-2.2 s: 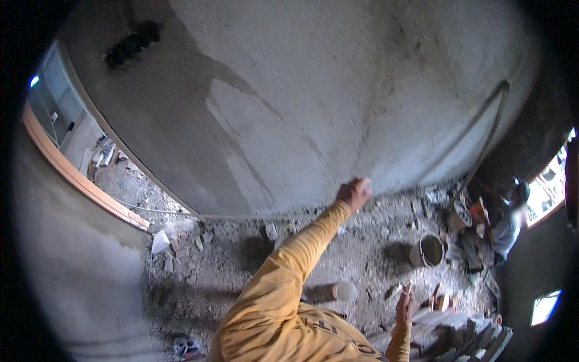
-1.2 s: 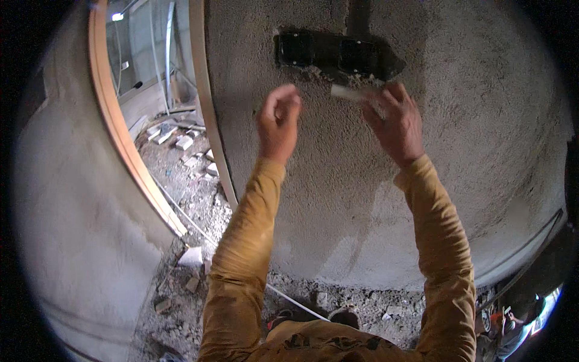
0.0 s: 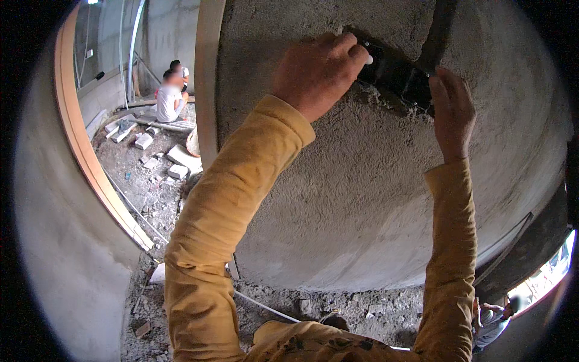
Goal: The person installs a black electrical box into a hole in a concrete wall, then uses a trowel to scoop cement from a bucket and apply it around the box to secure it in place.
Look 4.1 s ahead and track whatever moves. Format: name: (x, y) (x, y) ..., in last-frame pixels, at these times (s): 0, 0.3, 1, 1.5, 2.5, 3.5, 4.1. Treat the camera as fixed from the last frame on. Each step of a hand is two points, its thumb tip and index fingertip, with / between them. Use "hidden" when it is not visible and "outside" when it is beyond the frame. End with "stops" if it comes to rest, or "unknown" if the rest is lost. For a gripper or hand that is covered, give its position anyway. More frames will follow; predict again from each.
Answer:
short white conduit piece: (365, 58) (364, 58) (360, 59) (409, 88) (389, 74) hidden hidden
left hand: (354, 64)/(356, 57) (352, 67)/(356, 60) (347, 62)/(350, 53) (358, 84)/(359, 65) (374, 86)/(363, 49) (381, 80)/(364, 51) (378, 79)/(367, 50)
right hand: (433, 79)/(438, 69) (430, 91)/(433, 83) (397, 89)/(401, 80) (414, 101)/(420, 88) (393, 86)/(388, 74) (385, 81)/(387, 71) (388, 80)/(387, 68)

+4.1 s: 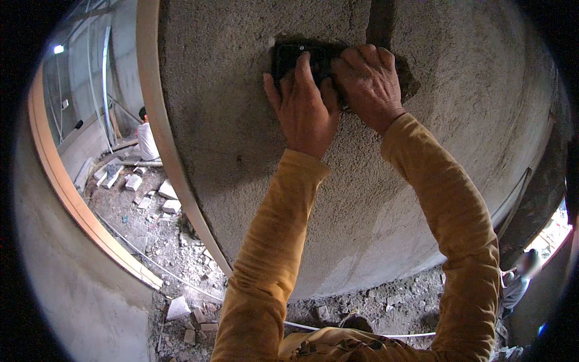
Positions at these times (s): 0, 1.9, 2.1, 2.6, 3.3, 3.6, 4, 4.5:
black electrical box: hidden (371, 79) (360, 75) (354, 72) (344, 71) stops
left hand: (327, 80)/(308, 52) (328, 81)/(301, 57) (334, 84)/(327, 58) (314, 76)/(323, 66) (317, 71)/(319, 66) (315, 72)/(316, 67) (317, 76)/(330, 64) (320, 75)/(331, 70)
right hand: (340, 77)/(337, 64) (376, 84)/(379, 77) (354, 88)/(361, 79) (343, 86)/(348, 86) (339, 87)/(340, 88) stops

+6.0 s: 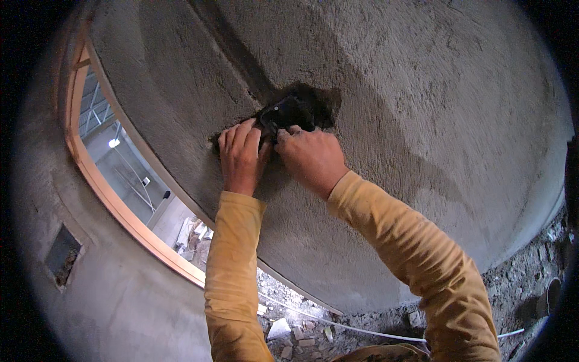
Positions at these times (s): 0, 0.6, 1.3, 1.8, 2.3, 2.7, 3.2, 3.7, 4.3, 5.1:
black electrical box: (283, 119) (277, 123) (281, 122) (286, 118) (296, 113) (294, 115) (287, 119) stops
left hand: (264, 140)/(258, 130) (258, 145)/(254, 134) (261, 142)/(256, 133) (257, 137)/(255, 126) (243, 143)/(244, 138) (262, 142)/(244, 131) (258, 142)/(254, 131) (259, 144)/(257, 134) stops
right hand: (283, 149)/(289, 141) (283, 152)/(282, 140) (284, 150)/(287, 146) (287, 147)/(292, 141) (289, 142)/(299, 134) (287, 143)/(296, 134) (290, 144)/(292, 141) (291, 143)/(294, 140) (287, 142)/(292, 134) (288, 141)/(294, 139)

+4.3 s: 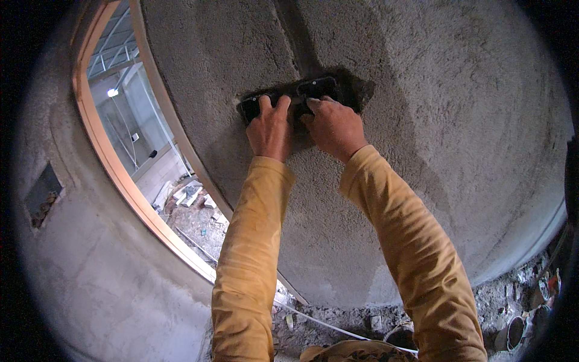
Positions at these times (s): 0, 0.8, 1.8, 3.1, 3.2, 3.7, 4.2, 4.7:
left hand: (281, 112)/(283, 102) (280, 111)/(281, 104) (286, 106)/(285, 107) (288, 106)/(286, 104) (288, 107)/(286, 104) (288, 105)/(290, 103) (290, 104)/(290, 103) (291, 106)/(293, 93)
right hand: (309, 117)/(314, 112) (309, 117)/(314, 117) (310, 118)/(314, 118) (313, 116)/(314, 117) (313, 117)/(314, 117) (307, 119)/(313, 114) (308, 117)/(319, 95) (308, 117)/(319, 103)

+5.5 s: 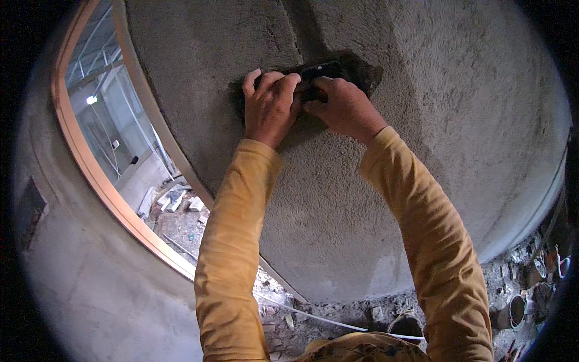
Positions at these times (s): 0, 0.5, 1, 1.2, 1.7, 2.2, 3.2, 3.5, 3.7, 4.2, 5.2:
black electrical box: (322, 82) (330, 81) (334, 79) (334, 81) (327, 84) stops
left hand: (293, 91)/(298, 78) (242, 87)/(242, 75) (263, 96)/(264, 91) (268, 97)/(267, 92) (261, 119)/(237, 90) (265, 119)/(238, 85) (322, 109)/(307, 61) stops
right hand: (308, 107)/(316, 93) (311, 105)/(315, 93) (314, 104)/(320, 86) (312, 106)/(321, 91) (347, 91)/(351, 55) (353, 89)/(338, 55) (349, 100)/(338, 59) (336, 75)/(329, 56) (334, 70)/(327, 59) (336, 76)/(328, 57) (341, 65)/(338, 55)

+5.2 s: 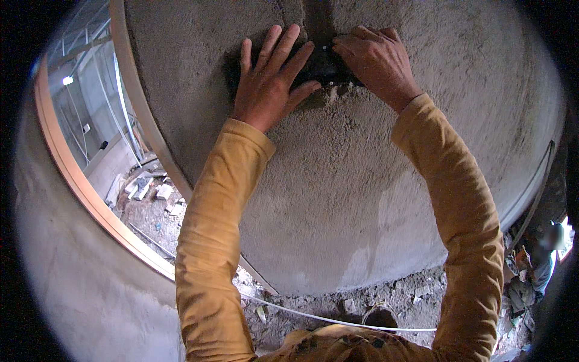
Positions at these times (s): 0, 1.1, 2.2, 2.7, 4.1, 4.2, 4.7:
left hand: (316, 89)/(312, 44) (276, 84)/(271, 48) (229, 92)/(211, 65) (315, 88)/(309, 51) (318, 90)/(308, 47) (315, 89)/(309, 45) (316, 88)/(313, 46)
right hand: (343, 51)/(340, 41) (335, 79)/(329, 41) (339, 84)/(330, 44) (338, 65)/(331, 41) (337, 51)/(337, 42) (349, 43)/(350, 38) (348, 61)/(359, 62)

